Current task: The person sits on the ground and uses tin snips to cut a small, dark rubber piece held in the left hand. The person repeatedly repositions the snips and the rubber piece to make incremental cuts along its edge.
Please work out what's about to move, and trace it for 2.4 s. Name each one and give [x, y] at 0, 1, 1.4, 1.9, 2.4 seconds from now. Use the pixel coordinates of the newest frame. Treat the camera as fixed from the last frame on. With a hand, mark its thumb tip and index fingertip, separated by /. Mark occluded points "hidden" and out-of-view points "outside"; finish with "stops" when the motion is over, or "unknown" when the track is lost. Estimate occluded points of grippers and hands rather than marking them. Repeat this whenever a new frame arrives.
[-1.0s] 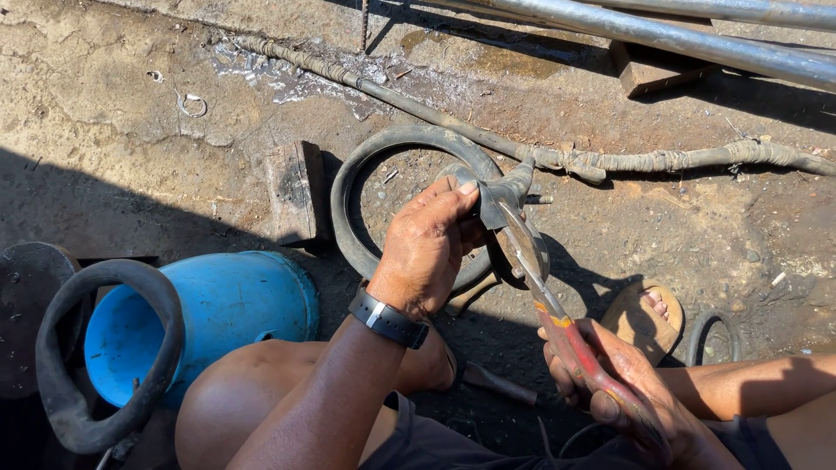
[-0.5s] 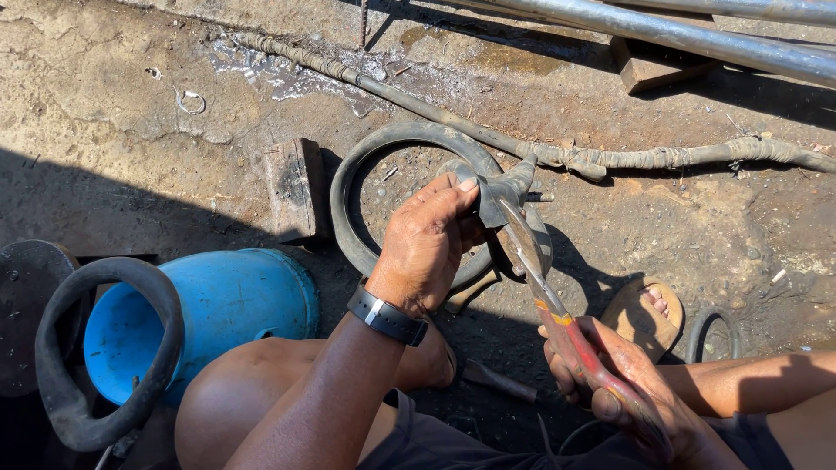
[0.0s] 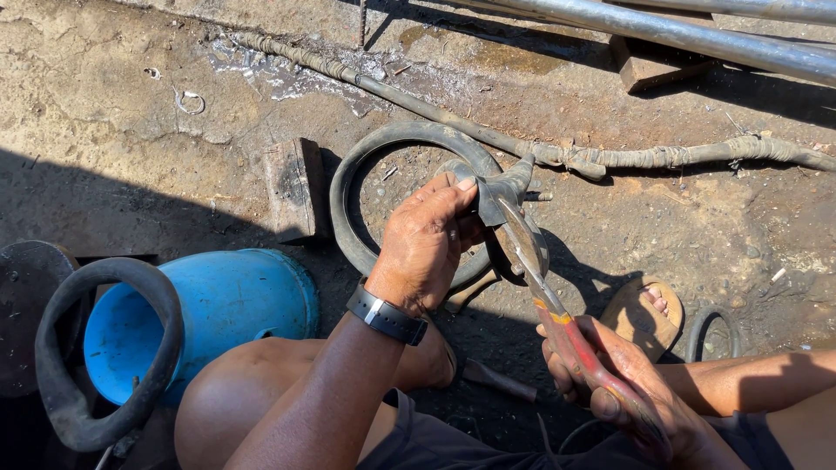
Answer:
red-handled tin snips: [558, 316] [555, 315] [548, 328] [543, 333] [542, 331]
dark rubber inner tube piece: [498, 192] [497, 189] [481, 196] [476, 202] [477, 206]
left hand: [473, 185]/[467, 205] [470, 185]/[463, 202] [471, 218]/[456, 221] [467, 232]/[460, 224] [470, 237]/[450, 237]
right hand: [604, 400]/[540, 333] [575, 325]/[556, 329] [566, 397]/[553, 337] [559, 412]/[561, 337] [558, 413]/[555, 334]

